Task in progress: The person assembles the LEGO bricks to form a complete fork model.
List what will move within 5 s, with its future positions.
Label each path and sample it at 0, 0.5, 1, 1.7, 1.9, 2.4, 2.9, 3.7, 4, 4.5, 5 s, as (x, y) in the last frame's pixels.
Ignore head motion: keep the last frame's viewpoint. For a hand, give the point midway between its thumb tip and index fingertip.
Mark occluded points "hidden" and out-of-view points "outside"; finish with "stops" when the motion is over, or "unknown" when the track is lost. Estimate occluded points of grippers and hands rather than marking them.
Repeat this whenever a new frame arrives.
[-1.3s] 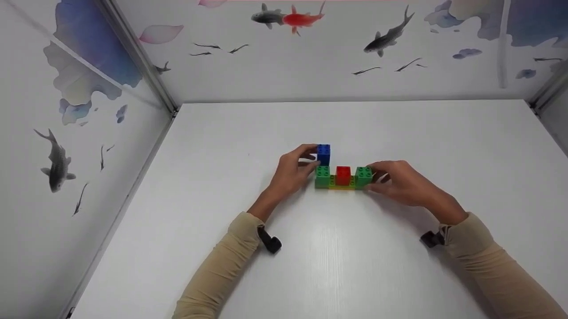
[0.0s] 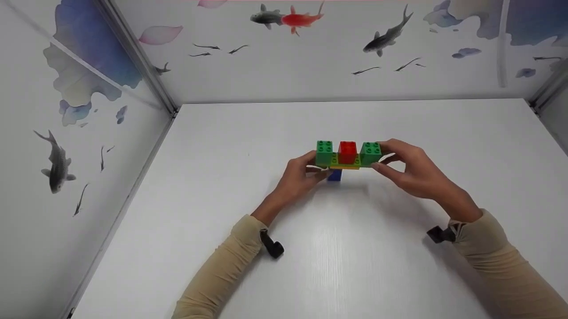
left hand: (335, 166) (343, 172) (344, 170) (327, 154) (327, 156) stops

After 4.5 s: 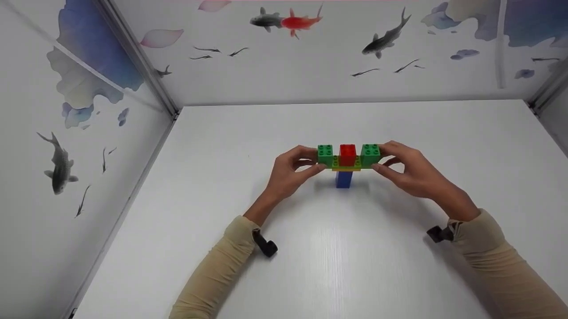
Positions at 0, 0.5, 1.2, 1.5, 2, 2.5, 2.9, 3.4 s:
green, red and yellow LEGO fork head: (347, 158) (347, 158) (346, 152) (346, 149) (346, 147) (347, 145) (345, 147) (345, 151)
left hand: (326, 161) (324, 161) (323, 158) (323, 155) (324, 151) (326, 145) (325, 148) (325, 152)
right hand: (373, 162) (374, 165) (374, 156) (374, 153) (373, 152) (373, 149) (371, 151) (370, 156)

